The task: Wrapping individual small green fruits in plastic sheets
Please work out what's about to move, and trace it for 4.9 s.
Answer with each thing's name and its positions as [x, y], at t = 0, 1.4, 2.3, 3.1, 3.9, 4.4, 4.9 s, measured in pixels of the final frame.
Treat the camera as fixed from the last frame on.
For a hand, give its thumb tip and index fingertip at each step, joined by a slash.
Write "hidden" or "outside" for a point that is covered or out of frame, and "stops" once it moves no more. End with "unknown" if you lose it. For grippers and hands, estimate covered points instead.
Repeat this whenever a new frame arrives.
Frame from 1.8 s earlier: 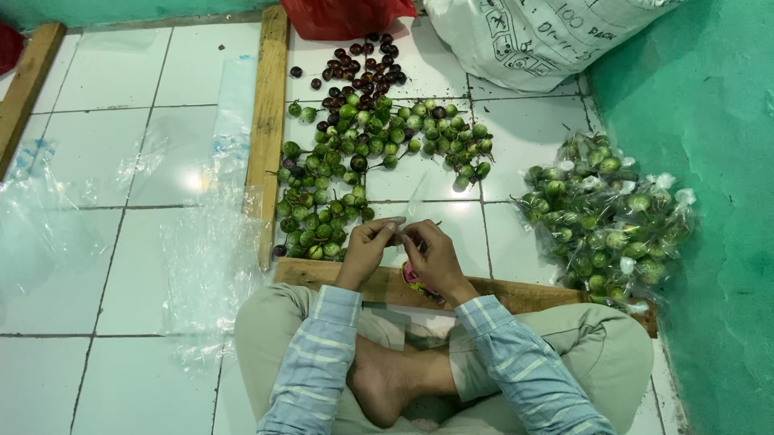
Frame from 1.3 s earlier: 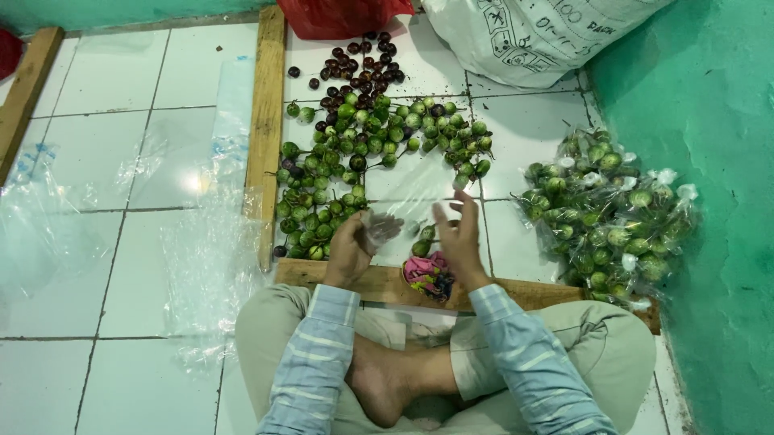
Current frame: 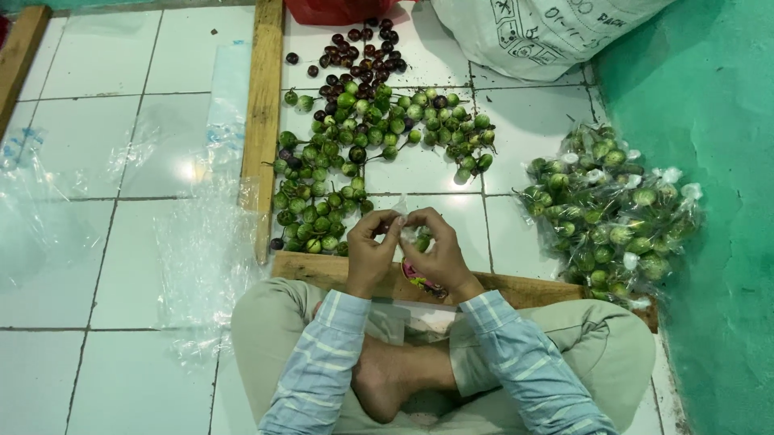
small green fruit: [411, 233] [411, 233] [411, 233] [411, 213] hidden hidden hidden
small green fruit: [421, 243] [421, 243] [421, 243] [421, 243] [421, 243] [419, 245] [409, 210]
left hand: [400, 218]/[401, 217] [402, 226]/[398, 222] [382, 213]/[384, 211] [394, 218]/[396, 214] [383, 213]/[389, 210] stops
right hand: [399, 233]/[404, 223] [417, 219]/[421, 206] [437, 239]/[432, 222] [414, 216]/[414, 199] [424, 221]/[421, 213] [414, 259]/[421, 243] [409, 220]/[412, 197]

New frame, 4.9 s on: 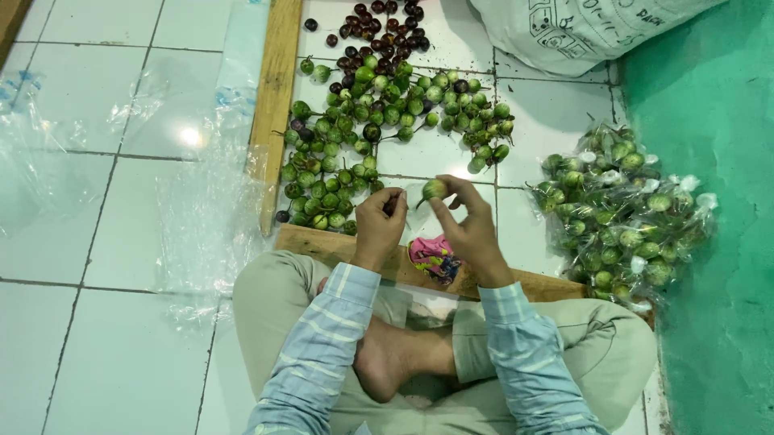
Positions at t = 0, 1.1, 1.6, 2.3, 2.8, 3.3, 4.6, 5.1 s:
clear plastic bag: [417, 210] [416, 209] [412, 210] [417, 215] [420, 223] [424, 229] [443, 222] [435, 232]
left hand: [400, 192]/[404, 193] [394, 194]/[397, 196] [392, 193]/[394, 196] [407, 214]/[415, 208] [407, 224]/[417, 216] [412, 221]/[415, 217] [429, 229]/[439, 233] [426, 239]/[428, 235]
right hand: [433, 200]/[438, 177] [452, 179]/[449, 170] [413, 204]/[412, 187] [429, 215]/[424, 211] [431, 227]/[426, 218] [433, 234]/[432, 218] [482, 206]/[485, 193] [452, 230]/[446, 245]

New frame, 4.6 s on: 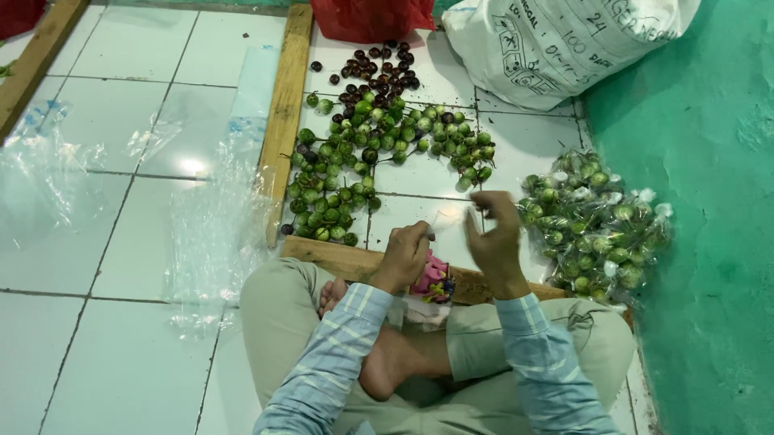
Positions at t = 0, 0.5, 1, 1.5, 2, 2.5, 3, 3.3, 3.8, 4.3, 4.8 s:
clear plastic bag: [435, 232] [428, 243] [430, 230] [463, 266] [442, 235] [445, 231] [438, 229] [446, 227] [457, 216] [498, 211] [582, 195]
left hand: [422, 238]/[431, 242] [420, 250]/[422, 247] [420, 232]/[422, 226] [459, 233]/[466, 243] [437, 225]/[439, 221] [438, 225]/[442, 217] [429, 225]/[429, 222] [439, 220]/[442, 215] [446, 211]/[446, 214] [487, 188]/[486, 191] [570, 171]/[570, 175]
right hand: [468, 211]/[470, 198] [443, 240]/[438, 255] [443, 222]/[434, 221] [445, 241]/[439, 241] [445, 233]/[438, 210] [446, 225]/[441, 217] [441, 228]/[443, 221] [449, 221]/[449, 221] [463, 214]/[466, 207] [512, 215]/[512, 197] [592, 195]/[618, 192]

